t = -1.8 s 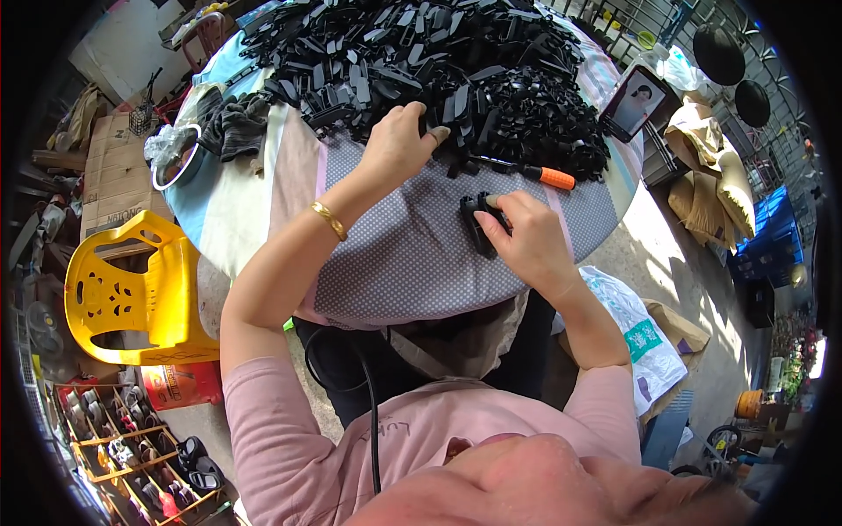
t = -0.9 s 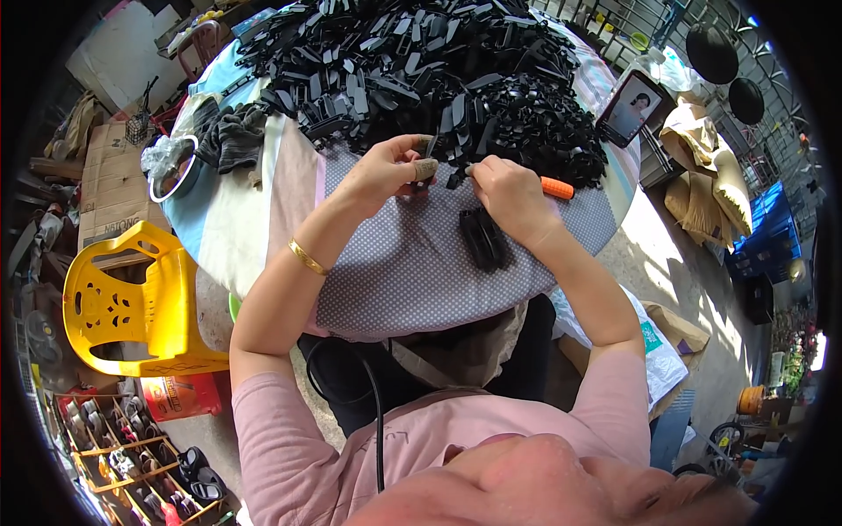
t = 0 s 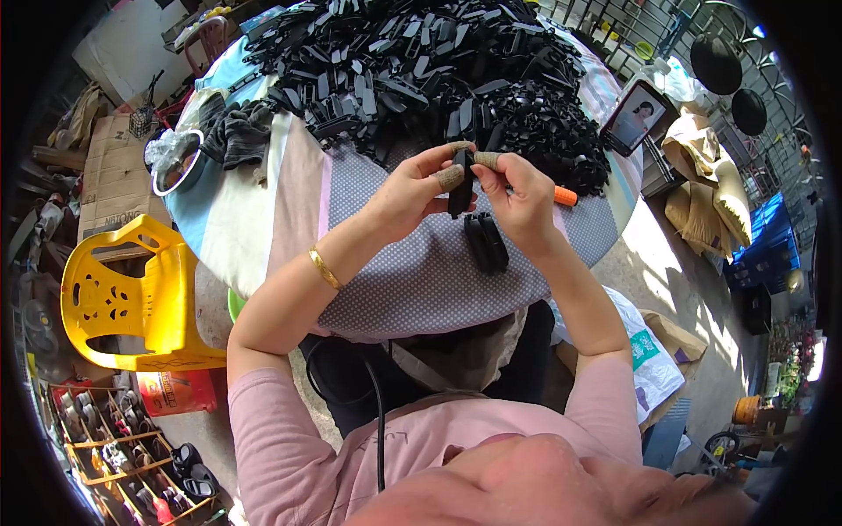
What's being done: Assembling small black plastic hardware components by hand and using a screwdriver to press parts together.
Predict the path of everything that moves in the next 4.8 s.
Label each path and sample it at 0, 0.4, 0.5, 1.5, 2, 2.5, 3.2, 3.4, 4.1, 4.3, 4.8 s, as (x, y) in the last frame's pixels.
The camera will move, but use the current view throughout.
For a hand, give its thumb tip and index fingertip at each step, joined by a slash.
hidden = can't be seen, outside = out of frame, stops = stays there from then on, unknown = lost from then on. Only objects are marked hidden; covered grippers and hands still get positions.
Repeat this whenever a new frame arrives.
black oblong plastic part: (460, 183) (455, 186) (460, 183) (510, 241) stops
black oblong plastic part: hidden hidden hidden hidden (433, 152) (444, 167) (446, 179) (454, 178) (524, 232) (522, 235) (524, 239)
left hand: (460, 168)/(472, 149) (455, 166)/(467, 148) (458, 165)/(471, 146) (458, 134)/(469, 117) (415, 115)/(429, 129) (431, 138)/(453, 139) (440, 148)/(457, 142) (445, 150)/(462, 140) (462, 139)/(485, 133) (465, 135)/(480, 123) (436, 125)/(443, 127)
right hand: (477, 169)/(482, 166) (460, 194)/(466, 172) (466, 193)/(471, 169) (530, 179)/(532, 166) (527, 154)/(529, 145) (462, 147)/(467, 141) (452, 175)/(459, 162) (455, 185)/(464, 159) (524, 236)/(524, 210) (519, 234)/(521, 214) (523, 170)/(529, 165)

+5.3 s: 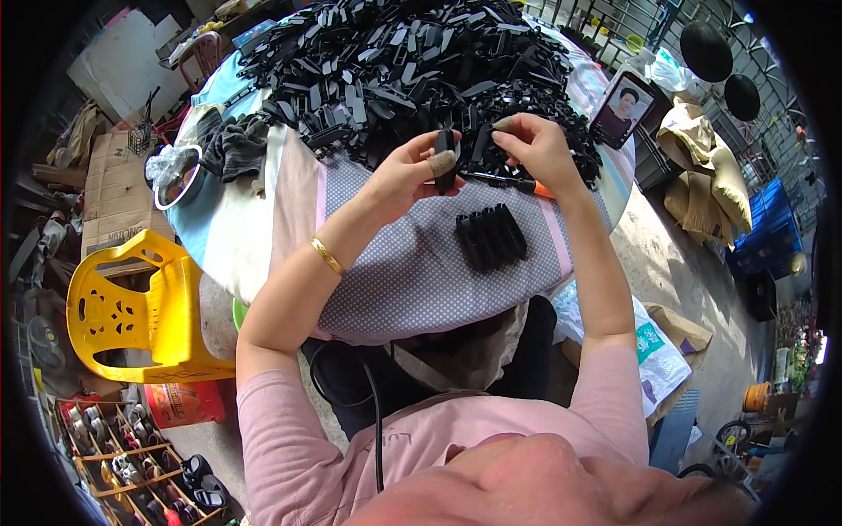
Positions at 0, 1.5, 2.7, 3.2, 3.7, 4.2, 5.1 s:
black oblong plastic part: (445, 160) (454, 174) (526, 228) stops
black oblong plastic part: hidden hidden hidden (426, 139) (442, 149) (460, 165) (514, 152)
left hand: (449, 153)/(454, 137) (455, 161)/(468, 148) (454, 147)/(434, 137) (426, 151)/(421, 128) (441, 142)/(447, 132) (463, 162)/(468, 140) (448, 137)/(453, 123)
right hand: (495, 139)/(491, 130) (469, 163)/(470, 151) (521, 227)/(523, 207) (509, 171)/(519, 168) (496, 139)/(489, 130) (480, 148)/(481, 141) (516, 173)/(518, 143)

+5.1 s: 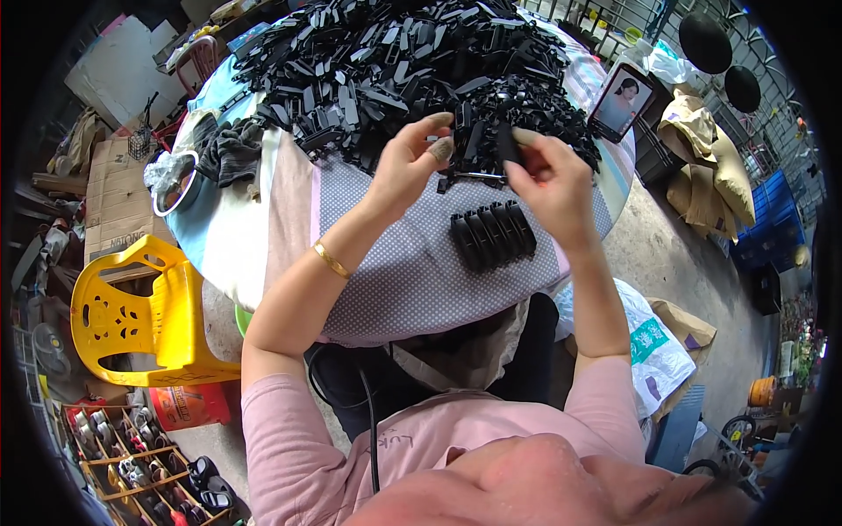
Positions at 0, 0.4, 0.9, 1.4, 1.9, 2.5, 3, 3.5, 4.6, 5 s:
black oblong plastic part: (508, 149) (531, 222) stops
black oblong plastic part: hidden hidden (438, 143) (439, 148) (452, 149) (459, 165) (459, 169) (548, 212) (547, 225) (547, 225)
left hand: (440, 135)/(445, 121) (451, 153)/(432, 131) (428, 138)/(434, 132) (432, 141)/(436, 127) (433, 144)/(445, 113) (445, 144)/(458, 122) (447, 150)/(459, 129) (469, 143)/(455, 136) (434, 147)/(448, 131) (443, 155)/(453, 135)
right hand: (510, 170)/(512, 139) (534, 226)/(535, 207) (513, 169)/(517, 158) (497, 129)/(499, 125) (464, 137)/(463, 126) (471, 142)/(473, 132) (465, 176)/(467, 151) (549, 217)/(548, 193) (512, 166)/(512, 159) (510, 153)/(510, 147)

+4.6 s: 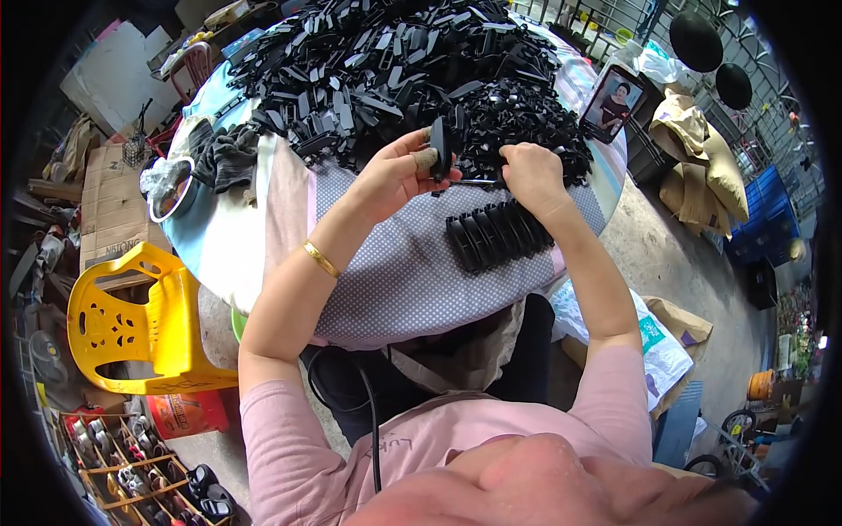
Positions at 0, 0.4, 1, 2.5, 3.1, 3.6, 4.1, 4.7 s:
black oblong plastic part: (439, 149) (446, 156) (457, 167) (553, 215) (559, 227) stops
black oblong plastic part: hidden hidden hidden hidden hidden hidden (436, 113) (433, 163)
left hand: (430, 150)/(443, 135) (438, 158)/(448, 138) (450, 168)/(461, 143) (442, 162)/(447, 151) (515, 202)/(527, 194) (456, 123)/(445, 115) (424, 122)/(419, 115) (428, 180)/(427, 144)
right hand: (506, 169)/(506, 162) (504, 156)/(504, 149) (465, 152)/(475, 144) (553, 214)/(556, 195) (541, 234)/(551, 213) (520, 158)/(520, 146) (511, 153)/(510, 148) (484, 130)/(480, 121)

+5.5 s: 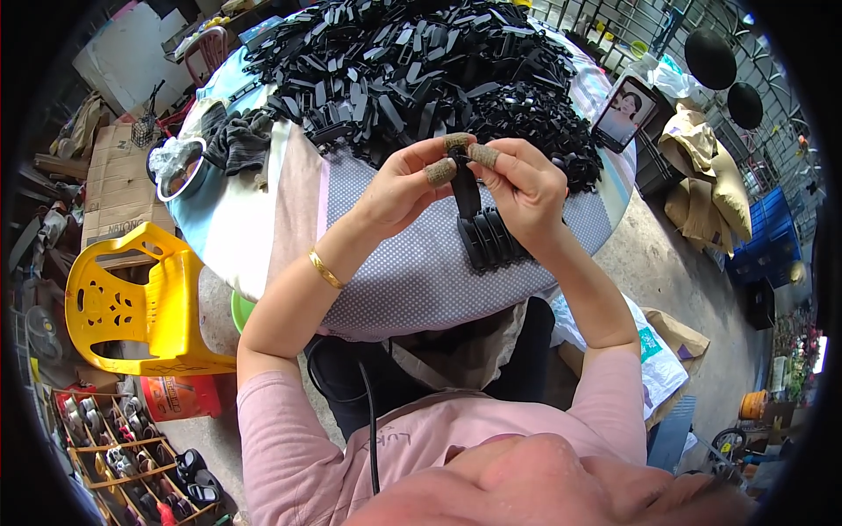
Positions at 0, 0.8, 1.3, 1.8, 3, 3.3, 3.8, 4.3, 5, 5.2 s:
black oblong plastic part: (464, 183) (465, 187) (449, 229) (452, 244) stops
black oblong plastic part: hidden hidden hidden (415, 142) (447, 163) (447, 163) (449, 167) (451, 162) (435, 234) (437, 241)
left hand: (446, 164)/(465, 138) (450, 166)/(465, 148) (414, 146)/(421, 132) (400, 151)/(418, 130) (446, 156)/(445, 141) (437, 154)/(450, 136) (446, 159)/(457, 136) (435, 142)/(443, 128) (413, 161)/(401, 140) (393, 151)/(386, 131)
right hand: (476, 167)/(475, 152) (460, 203)/(477, 177) (448, 244)/(457, 237) (443, 220)/(457, 212) (476, 138)/(476, 131) (471, 142)/(478, 137) (466, 154)/(473, 145) (448, 173)/(455, 145) (422, 244)/(436, 237) (423, 200)/(428, 187)

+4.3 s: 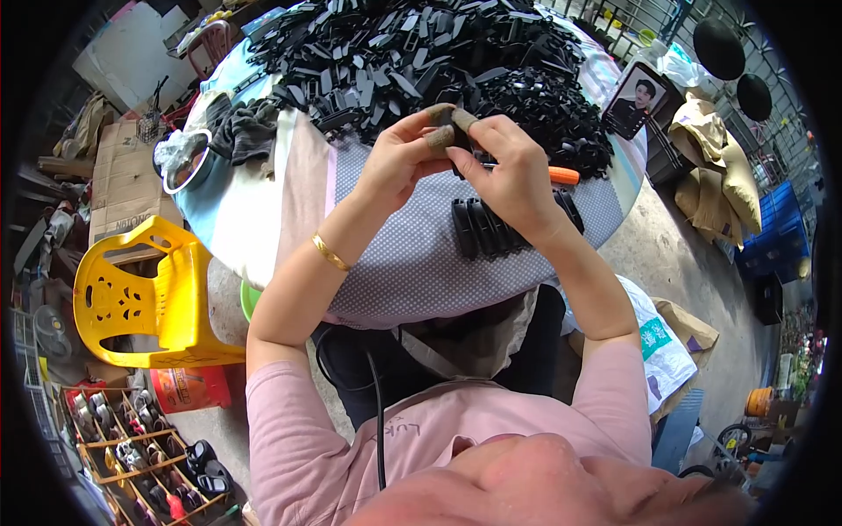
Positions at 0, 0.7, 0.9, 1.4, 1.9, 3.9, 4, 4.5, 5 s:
black oblong plastic part: (459, 147) (442, 220) (445, 228) stops
black oblong plastic part: hidden hidden (397, 127) (388, 126) (412, 135) (415, 207) (414, 211) (424, 233) (425, 233)
left hand: (442, 127)/(450, 113) (421, 148)/(407, 127) (400, 137)/(392, 118) (405, 127)/(399, 114) (412, 122)/(417, 115) (413, 184)/(423, 170) (412, 193)/(423, 180) (416, 217)/(428, 196) (419, 145)/(421, 127)
right hand: (456, 158)/(463, 130) (430, 231)/(445, 224) (431, 186)/(436, 173) (438, 161)/(442, 150) (446, 156)/(461, 152) (483, 150)/(477, 145) (480, 158)/(472, 152) (457, 164)/(461, 157) (474, 152)/(470, 138)

